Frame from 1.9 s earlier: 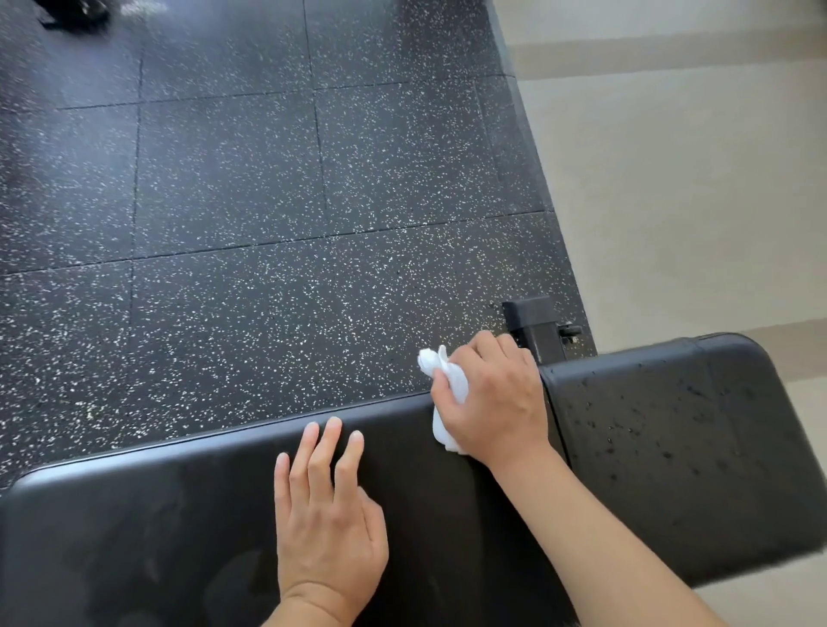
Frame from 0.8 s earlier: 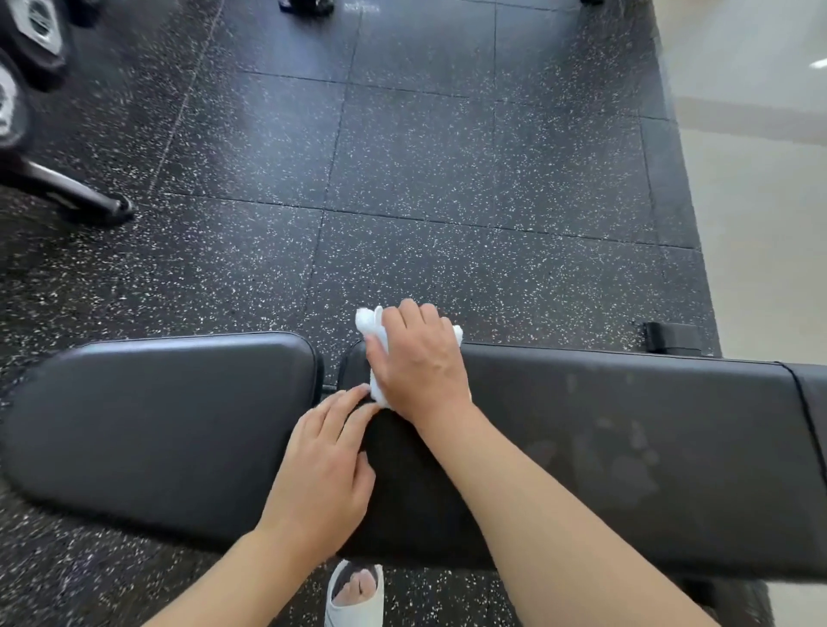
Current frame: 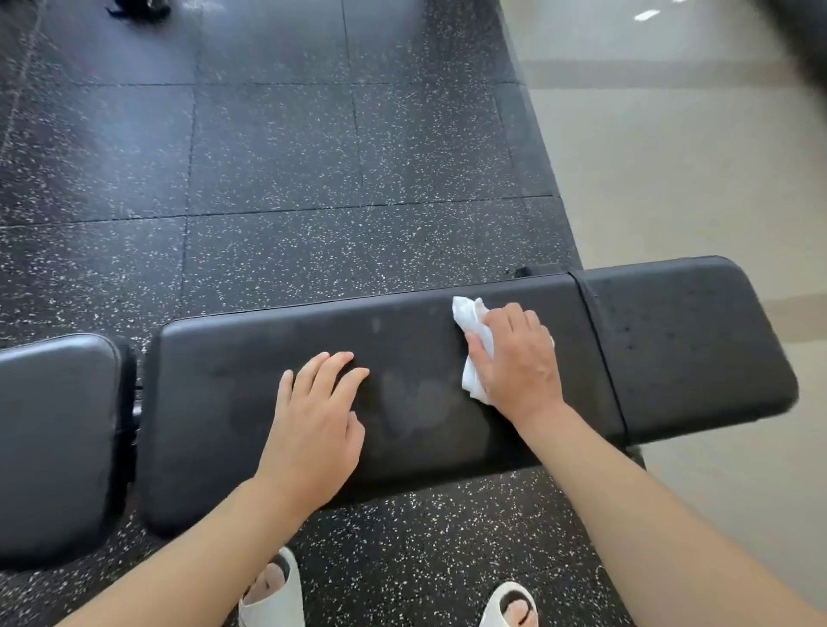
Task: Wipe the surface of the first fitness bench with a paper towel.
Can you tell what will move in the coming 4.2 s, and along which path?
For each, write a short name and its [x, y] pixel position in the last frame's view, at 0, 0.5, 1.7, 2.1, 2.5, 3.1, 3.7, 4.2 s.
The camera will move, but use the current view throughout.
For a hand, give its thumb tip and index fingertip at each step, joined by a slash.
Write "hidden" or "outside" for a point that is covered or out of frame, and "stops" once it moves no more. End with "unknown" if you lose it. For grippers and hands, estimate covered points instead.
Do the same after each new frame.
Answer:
white paper towel: [477, 336] [520, 357] [432, 288] [265, 309] [169, 324] [400, 307] [572, 408] [622, 392]
left hand: [346, 422]/[359, 378] [428, 354]/[420, 314] [410, 366]/[421, 335] [213, 379]/[228, 347] [143, 383]/[150, 359] [370, 364]/[380, 341] [543, 324]/[548, 309] [533, 316]/[537, 298]
right hand: [480, 335]/[498, 333] [524, 361]/[526, 339] [436, 270]/[447, 288] [272, 296]/[283, 307] [173, 300]/[192, 312] [407, 307]/[416, 304] [579, 415]/[577, 405] [635, 397]/[629, 398]

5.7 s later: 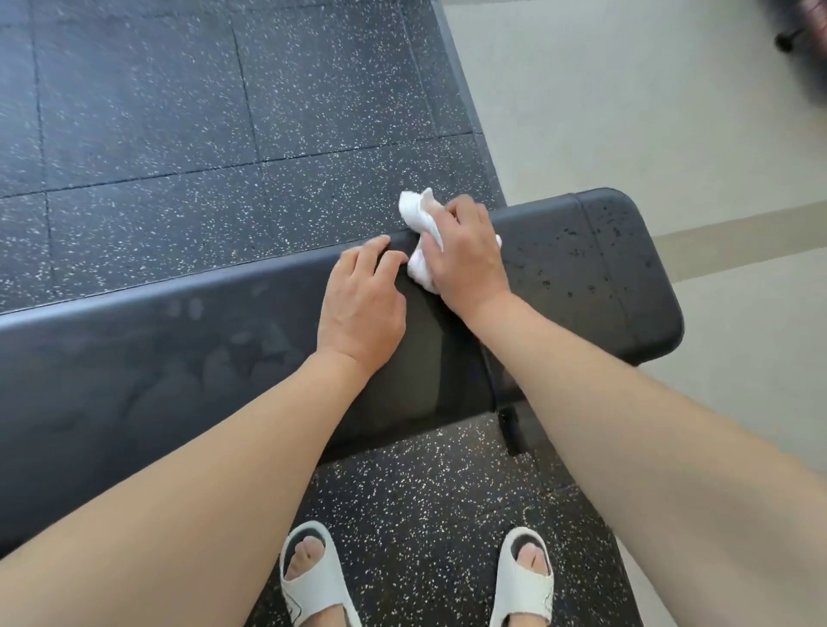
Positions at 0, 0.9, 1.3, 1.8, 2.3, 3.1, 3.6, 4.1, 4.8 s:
white paper towel: [425, 230] [489, 234] [489, 212] [422, 232] [445, 215] [446, 221] [565, 287] [514, 327] [550, 299]
left hand: [383, 293]/[390, 265] [403, 295]/[382, 268] stops
right hand: [432, 231]/[432, 197] [493, 237]/[493, 208] [503, 200]/[503, 200] [430, 226]/[435, 229] [462, 189]/[464, 195] [459, 199]/[468, 196] [568, 282]/[572, 255] [523, 330]/[522, 308] [551, 297]/[553, 269]

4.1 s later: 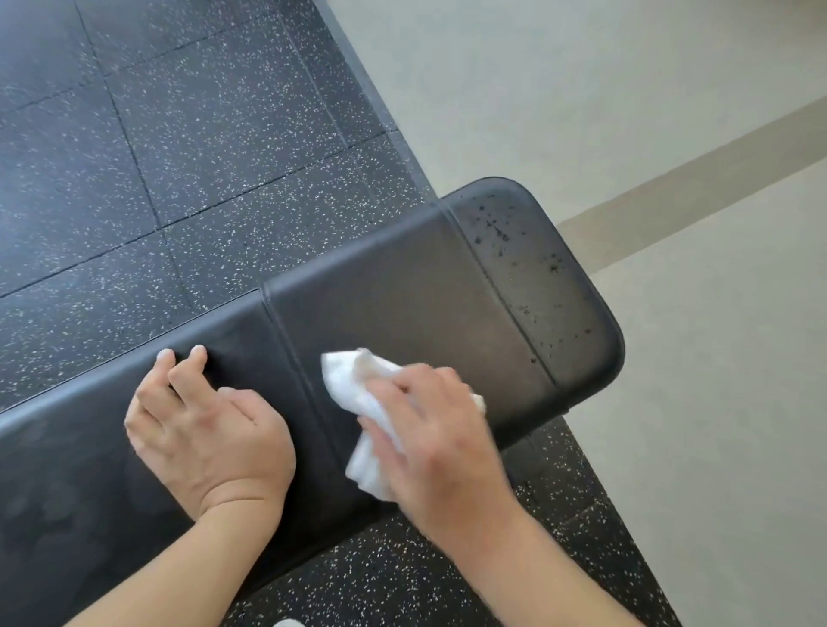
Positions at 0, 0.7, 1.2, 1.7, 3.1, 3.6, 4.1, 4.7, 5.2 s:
white paper towel: [368, 407] [412, 356] [358, 223] [374, 365] [517, 423] [411, 507] [434, 419] [302, 348] [282, 284]
right hand: [380, 410]/[379, 375] [412, 353]/[410, 312] [357, 201]/[362, 188] [378, 361]/[379, 336] [541, 425]/[553, 425] [420, 497]/[443, 497] [435, 430]/[455, 417] [313, 353]/[314, 314] [269, 276]/[297, 264]

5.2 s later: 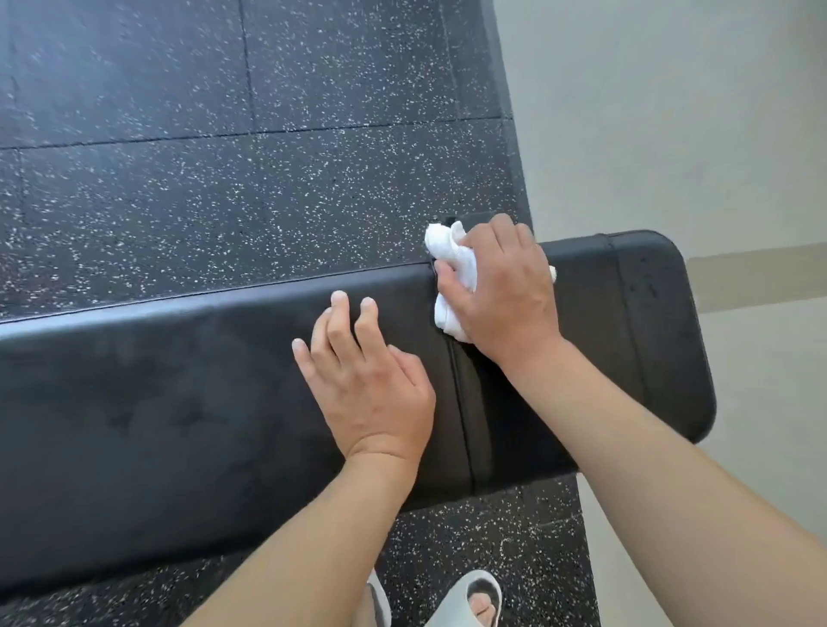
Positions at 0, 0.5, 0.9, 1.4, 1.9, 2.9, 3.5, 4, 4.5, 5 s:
white paper towel: [455, 269] [404, 265] [439, 270] [403, 278] [556, 244] [555, 389] [562, 345] [527, 395] [562, 285] [553, 321]
left hand: [385, 352]/[360, 308] [386, 353]/[362, 304] [384, 353]/[361, 303] [383, 355]/[357, 309] [384, 353]/[358, 306] [391, 356]/[377, 306] [474, 348]/[505, 303] [468, 347]/[496, 302] stops
right hand: [451, 260]/[471, 254] [396, 241]/[420, 250] [424, 238]/[440, 252] [404, 236]/[415, 247] [563, 209]/[573, 228] [547, 407]/[570, 349] [569, 357]/[589, 317] [548, 408]/[541, 382] [579, 297]/[588, 246] [565, 332]/[561, 287]

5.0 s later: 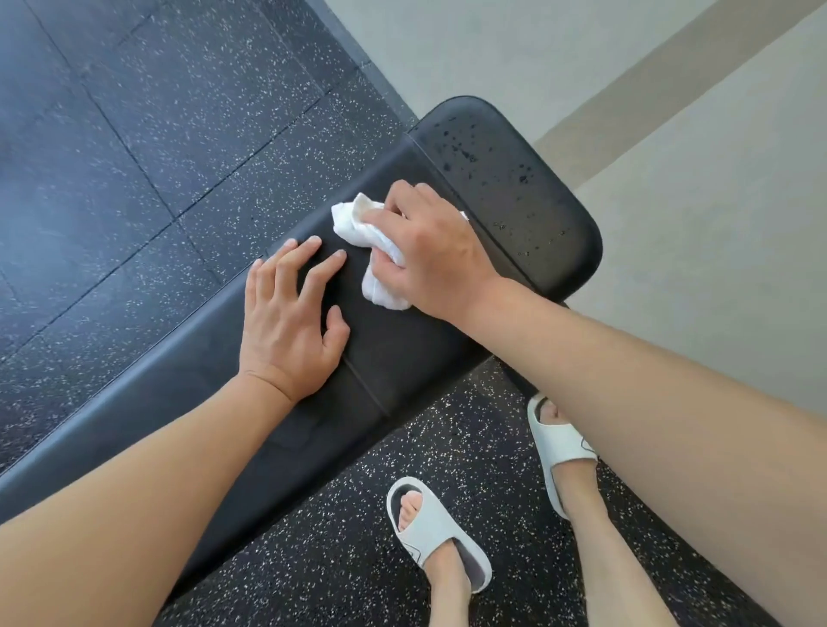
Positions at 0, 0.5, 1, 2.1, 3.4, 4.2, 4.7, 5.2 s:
white paper towel: [379, 243] [510, 206] [471, 173] [403, 109] [492, 222] [537, 260] [491, 288] [566, 249]
left hand: [333, 307]/[333, 254] [389, 214]/[376, 166] [422, 191]/[396, 147] [417, 191]/[386, 155] [415, 188]/[386, 148] [417, 189]/[393, 149] [419, 190]/[395, 149] [450, 228]/[457, 167]
right hand: [390, 246]/[370, 209] [516, 206]/[504, 154] [478, 177]/[471, 142] [410, 100]/[409, 98] [502, 220]/[489, 186] [541, 267]/[553, 231] [499, 296]/[508, 260] [572, 262]/[590, 232]

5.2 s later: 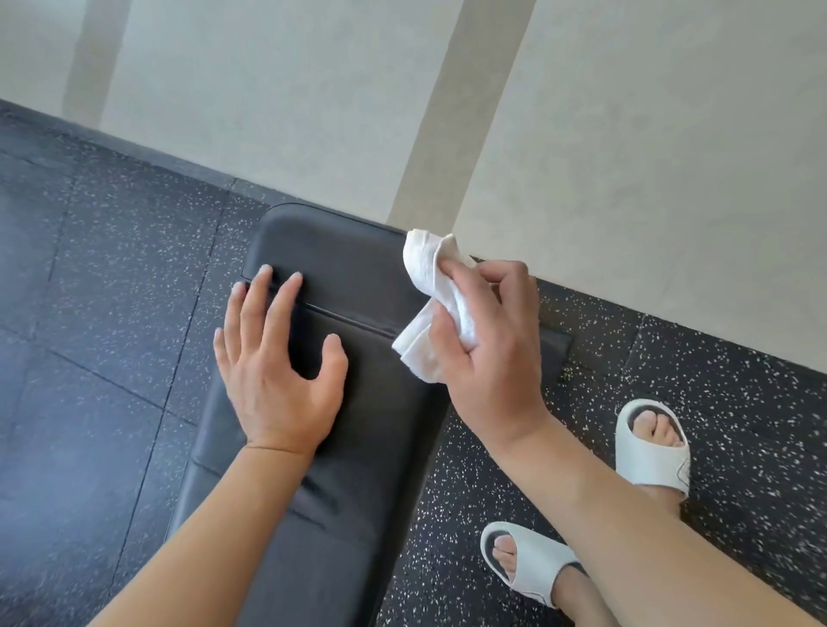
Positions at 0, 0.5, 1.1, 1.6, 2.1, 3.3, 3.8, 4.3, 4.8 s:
white paper towel: [437, 295] [424, 292] [453, 331] [436, 251] [437, 252] [299, 206] [267, 226] [205, 427] [223, 339]
left hand: [326, 335]/[296, 278] [323, 333]/[294, 277] [320, 332]/[293, 278] [317, 333]/[292, 280] [319, 335]/[293, 281] [326, 332]/[298, 281] [326, 332]/[299, 284] [247, 496]/[228, 446] [243, 537]/[214, 490]
right hand: [449, 305]/[450, 263] [429, 298]/[433, 260] [456, 343]/[473, 293] [439, 230]/[434, 213] [420, 230]/[421, 222] [275, 195]/[272, 198] [224, 216]/[251, 222] [165, 435]/[202, 415] [200, 324]/[222, 315]

